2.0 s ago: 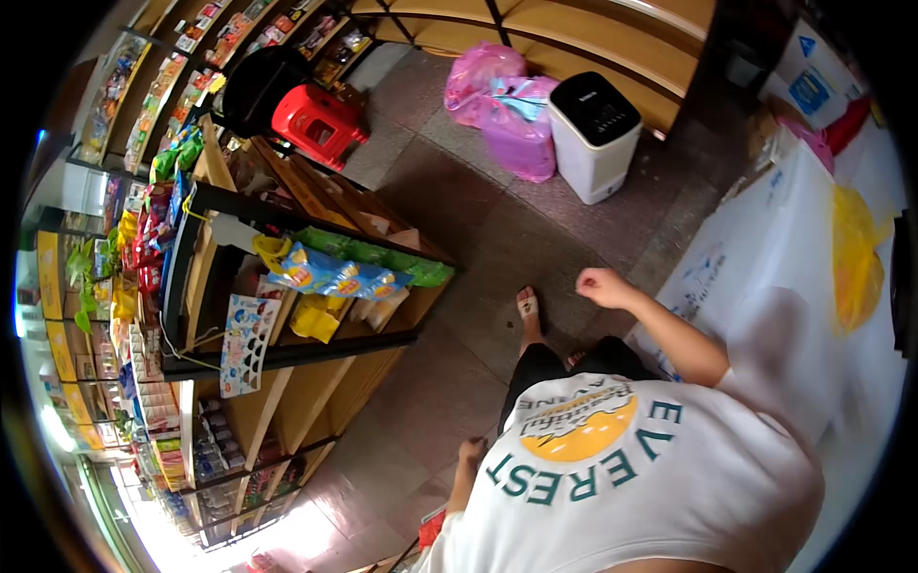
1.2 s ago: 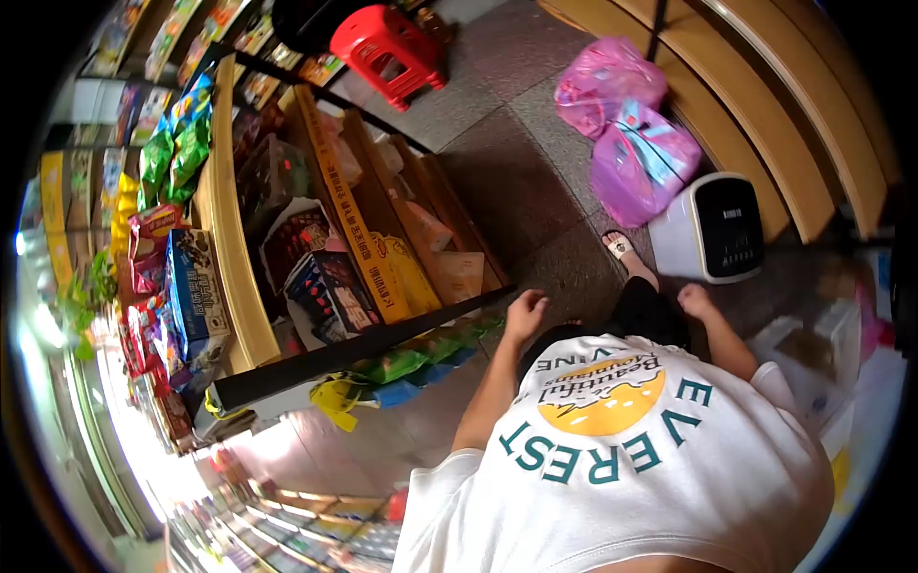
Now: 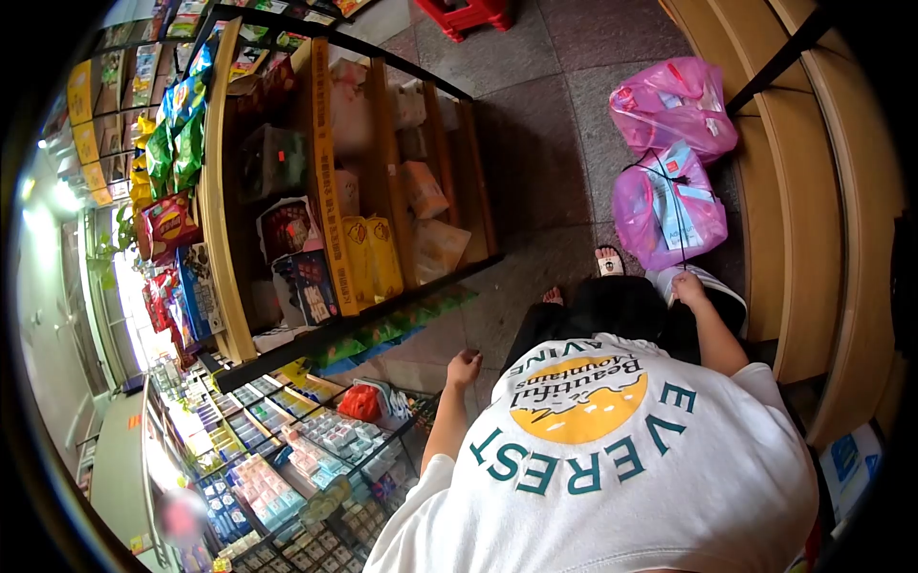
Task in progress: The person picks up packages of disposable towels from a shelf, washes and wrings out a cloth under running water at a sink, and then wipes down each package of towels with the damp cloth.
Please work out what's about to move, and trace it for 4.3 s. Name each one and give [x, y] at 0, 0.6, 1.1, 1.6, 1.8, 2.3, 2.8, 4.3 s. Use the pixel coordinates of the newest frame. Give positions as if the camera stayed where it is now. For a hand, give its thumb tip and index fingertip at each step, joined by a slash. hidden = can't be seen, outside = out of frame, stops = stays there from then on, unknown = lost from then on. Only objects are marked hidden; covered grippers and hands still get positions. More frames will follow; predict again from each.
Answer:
left hand: [478, 355]/[476, 352] [493, 387]/[493, 386] [496, 423]/[499, 422] [473, 375]/[470, 370] [489, 321]/[488, 317] [468, 233]/[454, 224] [431, 193]/[404, 204] [433, 197]/[402, 199]
right hand: [672, 280]/[671, 282] [662, 273]/[664, 278] [610, 282]/[615, 284] [641, 347]/[641, 352] [657, 333]/[656, 334] [624, 254]/[622, 255] [631, 269]/[630, 269] [625, 268]/[624, 269]

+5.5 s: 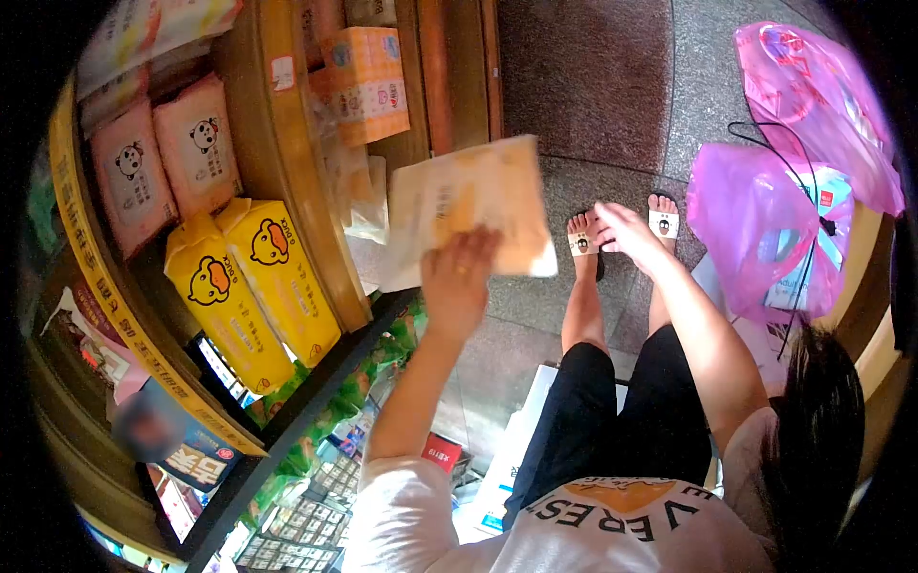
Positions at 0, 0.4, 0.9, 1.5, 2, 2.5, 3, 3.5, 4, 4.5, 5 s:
white and yellow disposable towel package: [470, 211] [581, 229] [630, 187] [646, 207] [634, 212] [627, 209] [541, 82] [459, 106] [609, 308] [439, 537] [375, 554]
stack of white and yellow towel packages: [359, 201] [359, 201] [359, 201] [352, 176] [345, 172] [363, 175] [408, 184] [529, 276] [545, 421] [469, 514] [488, 566]
left hand: [481, 264]/[492, 234] [557, 293]/[589, 279] [323, 193]/[327, 221] [332, 192]/[342, 194] [333, 195]/[346, 181] [347, 198]/[354, 186] [392, 224]/[405, 211] [523, 342]/[512, 335] [537, 468]/[531, 455] [494, 532]/[493, 521] outside/[525, 570]
right hand: [596, 209]/[590, 221] [645, 228]/[628, 214] [680, 211]/[674, 195] [687, 232]/[689, 218] [676, 238]/[675, 223] [669, 238]/[667, 217] [562, 139]/[560, 117] [513, 132]/[481, 120] [718, 295]/[714, 241] [542, 512]/[538, 492] [361, 467]/[369, 458]

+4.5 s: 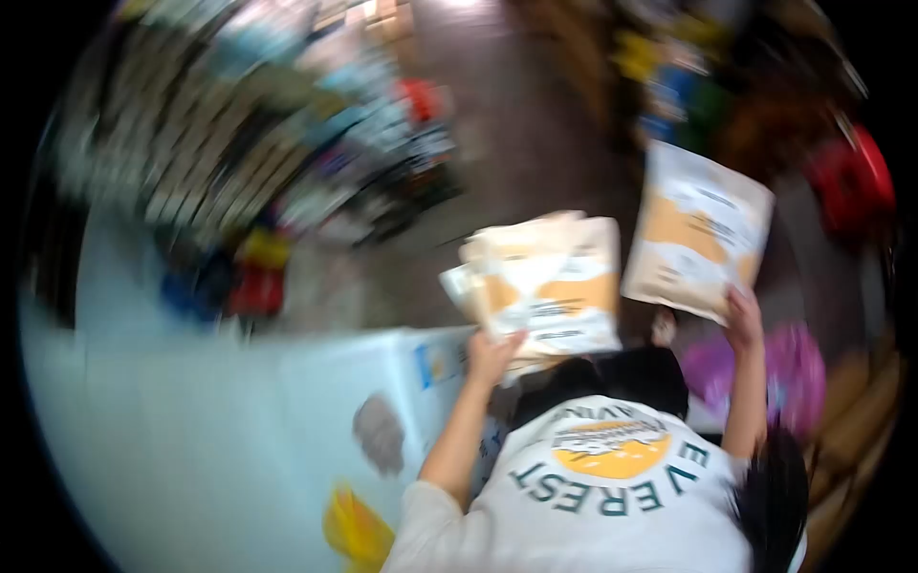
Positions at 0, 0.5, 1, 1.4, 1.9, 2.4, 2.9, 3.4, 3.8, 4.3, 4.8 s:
white and yellow disposable towel package: [699, 232] [543, 177] [400, 402] stops
stack of white and yellow towel packages: [542, 286] [501, 355] [405, 489] [433, 420] [428, 436] [420, 445] stops
white and yellow disposable towel package: hidden hidden hidden hidden hidden [469, 422] [471, 382] [490, 399] [481, 403] [387, 365] [452, 308]
grey-brown cloth: [380, 433] [380, 433] [380, 433] [493, 420] [424, 414] [404, 443] [404, 316] [437, 421] [462, 349] [447, 397] [536, 344]
left hand: [521, 333]/[513, 326] [556, 395]/[538, 400] [435, 524]/[435, 515] [449, 461]/[443, 480] [437, 462]/[432, 463] [458, 451]/[439, 448] [488, 427]/[465, 421] [490, 413]/[460, 400] [474, 426]/[422, 413] [422, 405]/[395, 393] [454, 364]/[426, 350]
right hand: [730, 285]/[726, 278] [579, 150]/[567, 157] [444, 342]/[417, 329] [535, 377]/[507, 379] [442, 407]/[423, 385] [408, 460]/[385, 446] [407, 303]/[394, 276] [467, 422]/[434, 416] [445, 340]/[444, 327] [489, 409]/[450, 398] [499, 291]/[463, 286]

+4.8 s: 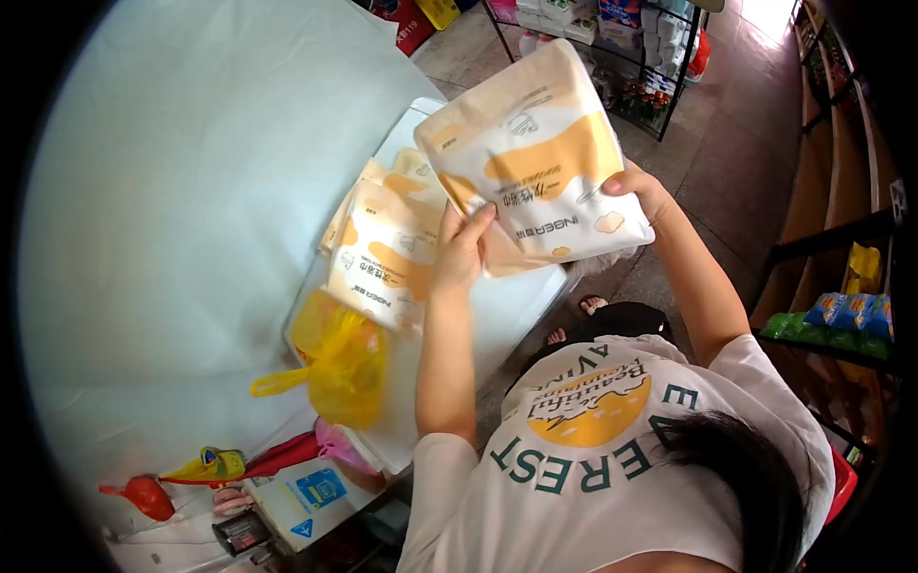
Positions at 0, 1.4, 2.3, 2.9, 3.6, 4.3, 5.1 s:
white and yellow disposable towel package: [531, 160] [509, 215] [521, 262] [521, 262] [489, 291] [377, 526] hidden
grey-brown cloth: [602, 259] [507, 118] [578, 165] [519, 198] [483, 245] [375, 521] outside
left hand: [488, 207]/[470, 173] [518, 266]/[517, 230] [420, 290]/[398, 261] [352, 329]/[388, 288] [518, 322]/[506, 308] [391, 530]/[372, 517] outside
right hand: [607, 184]/[566, 151] [505, 139]/[505, 120] [585, 110]/[566, 118] [508, 140]/[492, 152] [505, 263]/[487, 254] [367, 532]/[351, 513] [347, 482]/[345, 474]

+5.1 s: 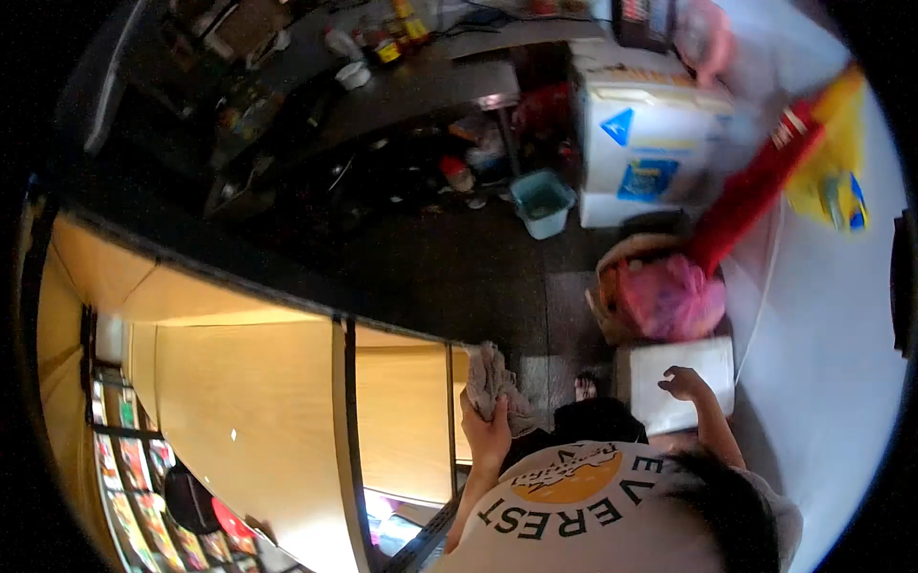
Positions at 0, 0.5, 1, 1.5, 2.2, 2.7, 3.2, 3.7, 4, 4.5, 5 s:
grey-brown cloth: [495, 384] [424, 226] [414, 282] [391, 305] [306, 237] [298, 242] [338, 308] hidden hidden hidden hidden
metal faucet handle: hidden hidden hidden hidden [277, 103] [226, 133] hidden hidden hidden hidden hidden
left hand: [503, 396]/[481, 380] [442, 228]/[407, 247] [423, 268]/[410, 299] [387, 302]/[371, 328] [292, 238]/[290, 245] [293, 236]/[295, 237] [313, 295]/[333, 293] [278, 285]/[305, 282] [261, 292]/[290, 282] [273, 264]/[304, 252] [316, 283]/[318, 289]
right hand: [658, 386]/[667, 374] [497, 183]/[499, 176] [452, 196]/[449, 202] [390, 172]/[384, 175] [306, 121]/[304, 115] [219, 146]/[211, 136] [325, 280]/[335, 273] [326, 299]/[335, 299] [300, 291]/[311, 281] [288, 273]/[305, 270] [338, 306]/[346, 294]

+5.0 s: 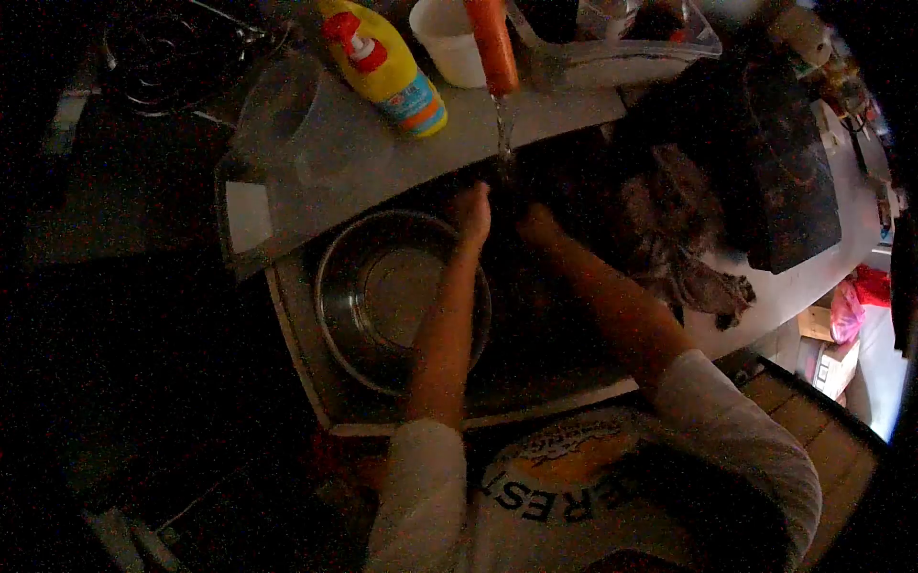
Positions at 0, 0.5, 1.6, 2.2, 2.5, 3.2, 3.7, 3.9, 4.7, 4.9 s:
grey-brown cloth: hidden [538, 190] [518, 193] [493, 180] [491, 182] [483, 166] [486, 166] [506, 170] [497, 170] [525, 176]
left hand: [489, 188]/[481, 195] [523, 192]/[504, 182] [520, 160]/[516, 165] [474, 174]/[464, 179] [456, 181]/[443, 174] [420, 179]/[432, 181] [480, 176]/[449, 163] [508, 197]/[470, 171] [478, 168]/[500, 168] [502, 172]/[518, 170]
right hand: [516, 215]/[515, 201] [570, 182]/[561, 185] [515, 179]/[510, 180] [496, 127]/[512, 139] [517, 160]/[523, 160] [530, 157]/[534, 145] [518, 160]/[515, 154] [529, 162]/[522, 153] [515, 153]/[508, 152] [536, 139]/[520, 145]

